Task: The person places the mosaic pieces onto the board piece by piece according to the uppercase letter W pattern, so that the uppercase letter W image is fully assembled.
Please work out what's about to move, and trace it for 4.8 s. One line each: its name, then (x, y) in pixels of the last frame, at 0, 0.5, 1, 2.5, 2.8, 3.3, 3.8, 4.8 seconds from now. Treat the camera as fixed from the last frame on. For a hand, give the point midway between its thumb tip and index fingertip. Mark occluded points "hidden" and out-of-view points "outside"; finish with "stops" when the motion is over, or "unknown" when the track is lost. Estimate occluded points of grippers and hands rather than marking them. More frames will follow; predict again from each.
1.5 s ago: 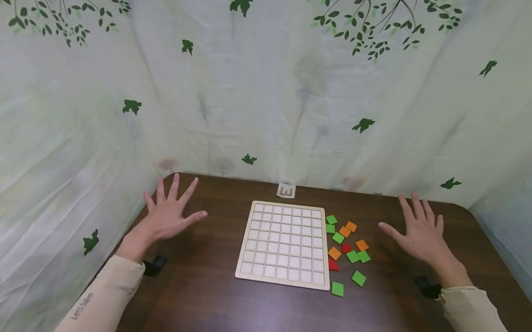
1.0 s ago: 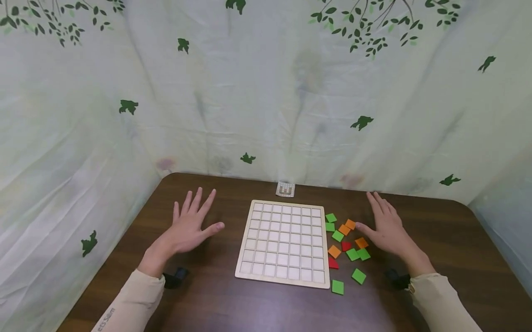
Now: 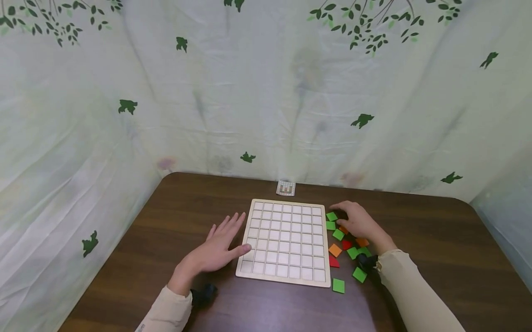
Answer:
green square tile: (332, 217) (332, 217) (332, 216) (312, 226) (309, 227) stops
left hand: (240, 229) (247, 246) (244, 251) unknown
right hand: (326, 214) (325, 217) (325, 217) (305, 227) (303, 227) (300, 227) (300, 228) (334, 224)

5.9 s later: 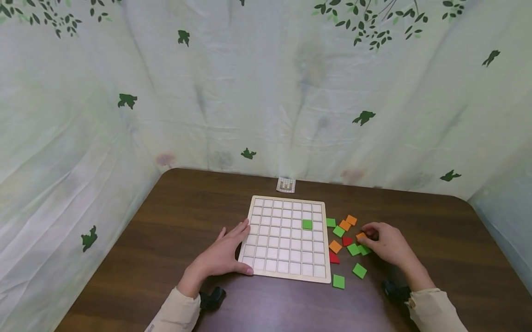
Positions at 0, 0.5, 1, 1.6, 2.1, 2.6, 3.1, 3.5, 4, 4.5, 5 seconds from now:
orange square tile: (362, 237) (362, 235) (364, 234) (363, 231) (349, 229) (335, 230) (322, 231) (315, 233) (310, 233) stops
right hand: (351, 236) (353, 235) (357, 237) (357, 235) (343, 232) (329, 232) (316, 233) (309, 233) (303, 233) stops

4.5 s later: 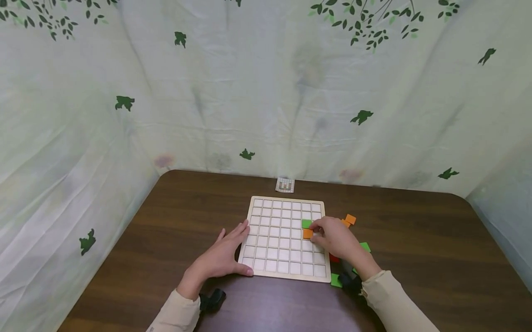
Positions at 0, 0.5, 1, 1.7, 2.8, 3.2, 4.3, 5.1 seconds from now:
green square tile: (365, 246) (365, 246) (365, 246) (365, 246) (365, 246) (364, 250) (348, 241) (324, 241)
right hand: (302, 234) (303, 232) (331, 231) (357, 241) (356, 250) (357, 250) (340, 243) (317, 243)

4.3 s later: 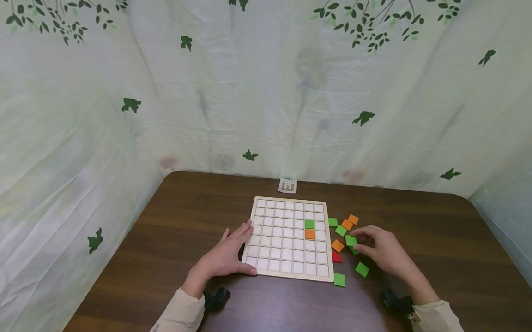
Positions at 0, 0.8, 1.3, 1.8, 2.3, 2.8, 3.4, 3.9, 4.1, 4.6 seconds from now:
green square tile: (351, 241) (327, 240) (318, 242) (314, 244) stops
right hand: (343, 242) (320, 242) (311, 244) (307, 246) (304, 247) (302, 246) (325, 239) (338, 238) stops

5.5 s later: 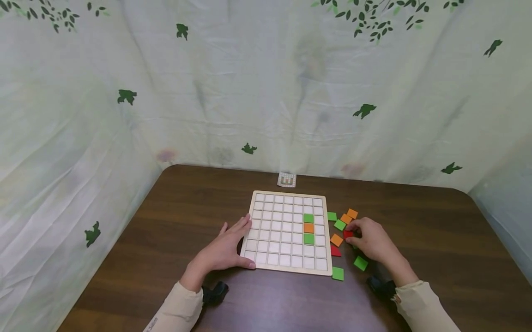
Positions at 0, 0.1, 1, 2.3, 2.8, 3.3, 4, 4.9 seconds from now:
red quarter-circle tile: (348, 234) (348, 235) (345, 234) (320, 243) (312, 248) (310, 249) stops
right hand: (337, 237) (338, 238) (337, 234) (313, 243) (304, 247) (303, 249) stops

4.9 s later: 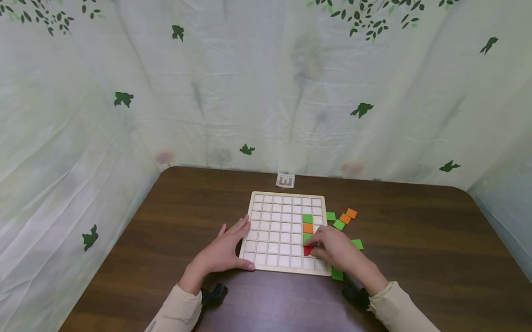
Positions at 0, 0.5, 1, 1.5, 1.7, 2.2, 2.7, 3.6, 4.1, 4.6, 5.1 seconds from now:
right hand: (300, 249) (300, 251) (307, 243) (334, 234) (341, 232) (344, 216) (341, 210) (333, 225) (334, 229) (335, 228) (327, 231)

